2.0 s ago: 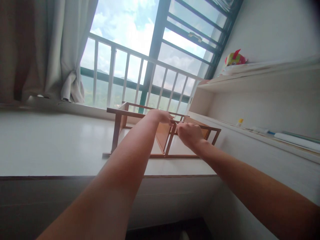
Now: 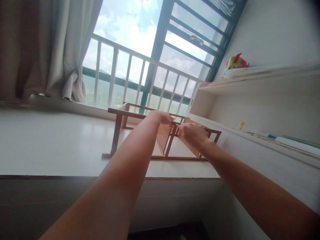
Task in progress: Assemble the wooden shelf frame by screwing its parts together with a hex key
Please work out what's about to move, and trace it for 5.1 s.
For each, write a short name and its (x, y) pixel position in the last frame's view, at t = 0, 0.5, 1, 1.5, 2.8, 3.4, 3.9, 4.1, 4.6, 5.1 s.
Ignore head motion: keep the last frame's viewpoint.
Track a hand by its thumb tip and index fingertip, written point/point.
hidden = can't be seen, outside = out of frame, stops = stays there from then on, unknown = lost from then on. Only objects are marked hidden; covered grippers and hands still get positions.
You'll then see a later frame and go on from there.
right hand: (182, 128)/(183, 131) (178, 129)/(178, 132) (180, 126)/(180, 131) (179, 128)/(180, 133) (184, 126)/(183, 128) (184, 127)/(183, 130) (184, 128)/(183, 130) (184, 127)/(182, 131) (175, 125)/(176, 132) (179, 126)/(179, 132)

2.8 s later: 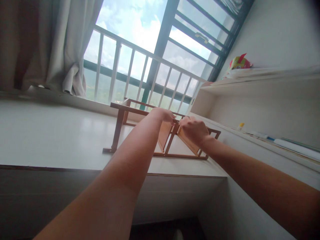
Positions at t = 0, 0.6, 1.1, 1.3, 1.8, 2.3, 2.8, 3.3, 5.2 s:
right hand: (186, 124)/(184, 126) (185, 126)/(184, 128) (185, 126)/(184, 128) (186, 126)/(184, 129) (177, 123)/(177, 130) (181, 124)/(180, 130) (181, 126)/(182, 130) (182, 125)/(183, 132) (175, 124)/(176, 129)

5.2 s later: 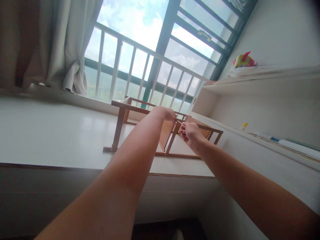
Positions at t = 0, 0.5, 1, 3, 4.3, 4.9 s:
right hand: (176, 123)/(177, 128) (184, 125)/(184, 128) (184, 124)/(182, 129) (183, 123)/(182, 131) (182, 124)/(184, 128) (181, 124)/(181, 129)

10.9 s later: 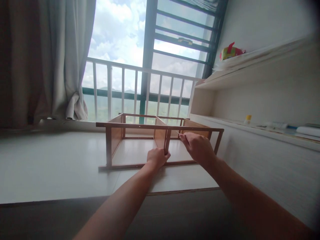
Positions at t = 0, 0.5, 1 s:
small metal hex key: (180, 135) (171, 130) (170, 130)
right hand: (181, 136)/(185, 144) (172, 132)/(177, 136) (171, 131)/(176, 135)

